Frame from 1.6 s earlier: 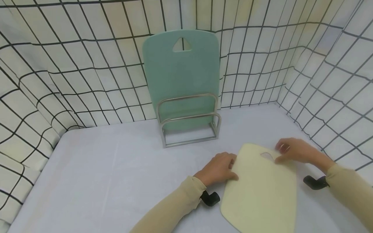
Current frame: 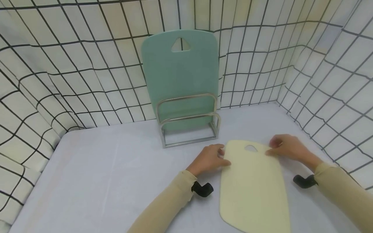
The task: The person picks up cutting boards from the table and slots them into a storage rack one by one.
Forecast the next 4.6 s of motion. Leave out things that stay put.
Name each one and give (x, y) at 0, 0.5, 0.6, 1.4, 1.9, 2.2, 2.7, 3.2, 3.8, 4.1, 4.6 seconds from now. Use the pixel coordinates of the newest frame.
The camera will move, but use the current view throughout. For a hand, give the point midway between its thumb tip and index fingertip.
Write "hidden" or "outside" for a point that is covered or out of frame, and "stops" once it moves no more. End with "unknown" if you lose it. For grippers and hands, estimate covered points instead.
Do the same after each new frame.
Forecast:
right hand: (260, 149) (268, 154) (268, 156) (267, 154) (266, 153) (265, 154) (265, 155) (263, 155) (259, 152) stops

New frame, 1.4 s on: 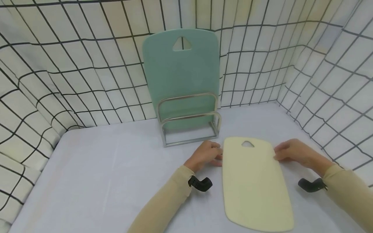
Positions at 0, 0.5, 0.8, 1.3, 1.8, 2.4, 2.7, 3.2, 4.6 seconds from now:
left hand: (214, 148) (215, 150) (217, 155) (218, 154) (219, 159) (216, 153) stops
right hand: (267, 154) (266, 152) (265, 154) (265, 155) (263, 154) (259, 152) (258, 151) (259, 151) (262, 149)

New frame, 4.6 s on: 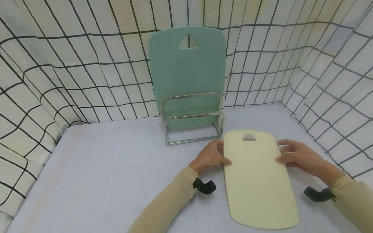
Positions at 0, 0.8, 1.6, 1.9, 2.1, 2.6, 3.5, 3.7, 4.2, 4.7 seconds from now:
cream cutting board: (259, 177) (260, 175) (259, 173) (260, 173) (260, 171) (259, 168) (259, 167) (259, 167) (260, 163) (261, 157)
left hand: (221, 153) (222, 152) (222, 150) (222, 150) (222, 148) (221, 146) (222, 143) (223, 143) (223, 141) (223, 136)
right hand: (266, 151) (267, 149) (268, 146) (269, 145) (269, 144) (269, 141) (270, 142) (272, 142) (273, 139) (275, 133)

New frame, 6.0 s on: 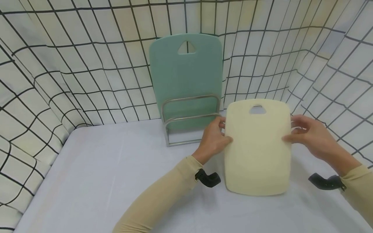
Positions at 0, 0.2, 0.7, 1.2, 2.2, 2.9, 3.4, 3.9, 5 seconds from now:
cream cutting board: (258, 148) (258, 146) (259, 144) (259, 143) (258, 143) (259, 141) (259, 139) (259, 137) (261, 134)
left hand: (221, 130) (221, 129) (222, 128) (221, 128) (220, 127) (221, 125) (221, 124) (221, 122) (221, 121)
right hand: (274, 129) (275, 128) (276, 126) (276, 126) (275, 125) (277, 123) (277, 123) stops

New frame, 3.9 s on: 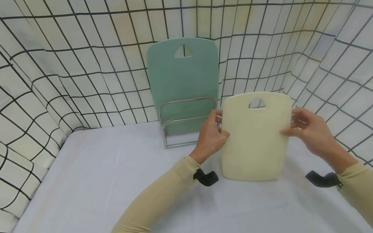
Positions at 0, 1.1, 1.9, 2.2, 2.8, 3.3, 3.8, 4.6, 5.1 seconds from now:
cream cutting board: (255, 137) (257, 135) (257, 133) (256, 131) (257, 129) (257, 128) stops
left hand: (217, 123) (218, 122) (218, 121) (218, 120) (219, 119) stops

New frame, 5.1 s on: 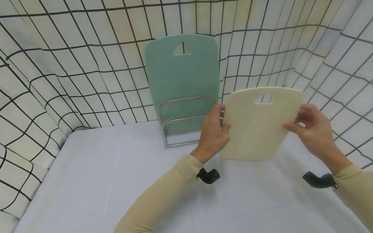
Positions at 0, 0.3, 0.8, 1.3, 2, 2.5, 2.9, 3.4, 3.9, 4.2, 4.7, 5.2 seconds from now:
cream cutting board: (259, 124) (260, 124) (260, 124) (260, 124) (262, 121) (262, 118) (262, 116) (263, 114) (263, 112) (264, 111) stops
left hand: (220, 116) (221, 116) (222, 116) (221, 116) (221, 113) (221, 111) (222, 110) (223, 108) (223, 106) stops
right hand: (277, 116) (278, 116) (279, 116) (280, 116) (282, 112) (282, 111) (283, 108) (284, 107) (284, 105) (285, 104) stops

